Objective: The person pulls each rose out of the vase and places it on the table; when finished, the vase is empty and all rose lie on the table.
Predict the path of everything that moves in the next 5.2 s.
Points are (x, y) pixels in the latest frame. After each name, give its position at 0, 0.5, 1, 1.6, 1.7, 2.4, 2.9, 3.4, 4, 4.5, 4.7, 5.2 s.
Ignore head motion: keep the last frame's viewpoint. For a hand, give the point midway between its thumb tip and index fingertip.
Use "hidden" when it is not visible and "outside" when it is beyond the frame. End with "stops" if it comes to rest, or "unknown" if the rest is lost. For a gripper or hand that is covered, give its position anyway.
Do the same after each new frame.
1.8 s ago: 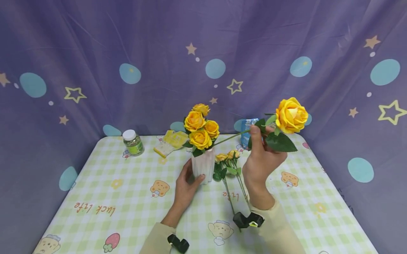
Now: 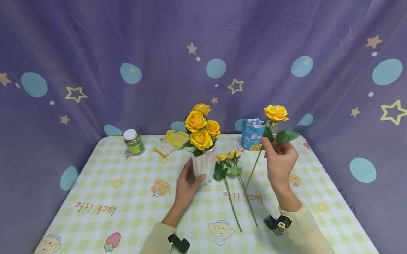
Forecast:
yellow rose: (276, 114) (263, 128) (251, 142) (246, 151) stops
right hand: (261, 138) (258, 151) (250, 160) (246, 168) (247, 168) (246, 170) (245, 171) (245, 171) (249, 162) (256, 153) (253, 153) (242, 153)

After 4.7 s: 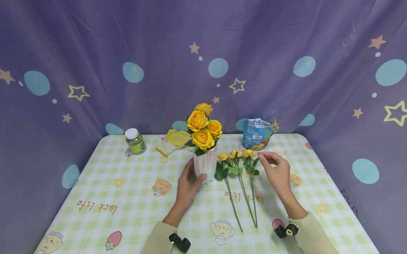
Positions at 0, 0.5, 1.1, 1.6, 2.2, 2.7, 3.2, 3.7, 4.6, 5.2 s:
yellow rose: (215, 128) (215, 128) (215, 128) (215, 128) (215, 128) (215, 128) (214, 129) (214, 130) (221, 123) (231, 116)
right hand: (255, 153) (243, 153) (231, 148) (220, 145) (213, 141) (211, 138) (208, 137) (207, 138) (210, 129) (219, 123)

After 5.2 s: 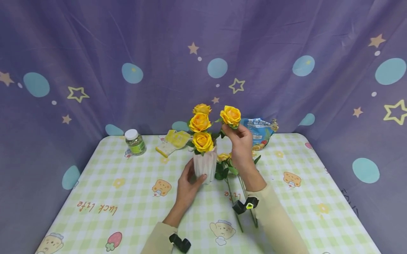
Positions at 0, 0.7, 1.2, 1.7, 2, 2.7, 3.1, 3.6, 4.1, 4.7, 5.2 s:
yellow rose: (231, 116) (243, 111) (258, 107) (273, 104) (282, 102) (299, 99) (313, 99) (308, 104) (281, 115) (270, 129) (269, 141)
right hand: (219, 123) (230, 117) (242, 112) (255, 108) (263, 106) (278, 103) (289, 102) (287, 109) (269, 122) (262, 139) (263, 150)

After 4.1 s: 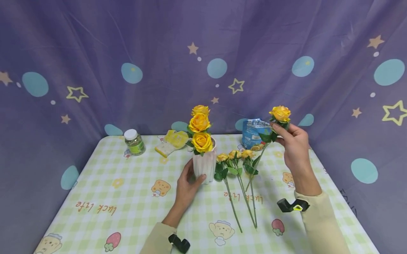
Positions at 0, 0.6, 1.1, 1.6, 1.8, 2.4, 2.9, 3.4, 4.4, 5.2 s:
yellow rose: (280, 115) (269, 129) (268, 142) (265, 149) (263, 151) stops
right hand: (268, 122) (261, 139) (262, 151) (264, 159) (266, 161) (262, 162) (261, 161) (269, 158) (257, 147) (234, 151)

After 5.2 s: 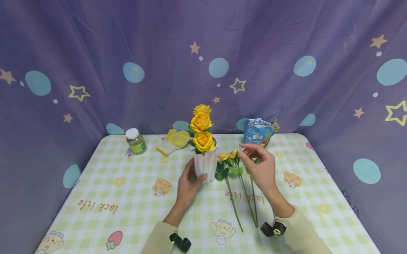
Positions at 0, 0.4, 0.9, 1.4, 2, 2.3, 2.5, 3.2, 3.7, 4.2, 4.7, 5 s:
yellow rose: (202, 109) (202, 109) (202, 109) (202, 109) (202, 109) (202, 109) (203, 110) (206, 110) (213, 112) (219, 111) (227, 101) (233, 96)
right hand: (236, 150) (219, 151) (207, 149) (217, 139) (207, 128) (202, 126) (202, 129) (203, 129) (204, 131) (212, 131) (216, 120) (221, 113)

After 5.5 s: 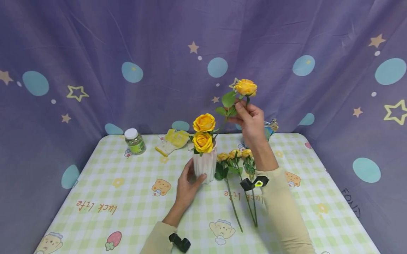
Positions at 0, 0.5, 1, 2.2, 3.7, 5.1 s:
yellow rose: (245, 88) (266, 77) (281, 73) (297, 77) (276, 121) (282, 150)
right hand: (231, 103) (247, 93) (260, 87) (275, 92) (271, 136) (279, 159)

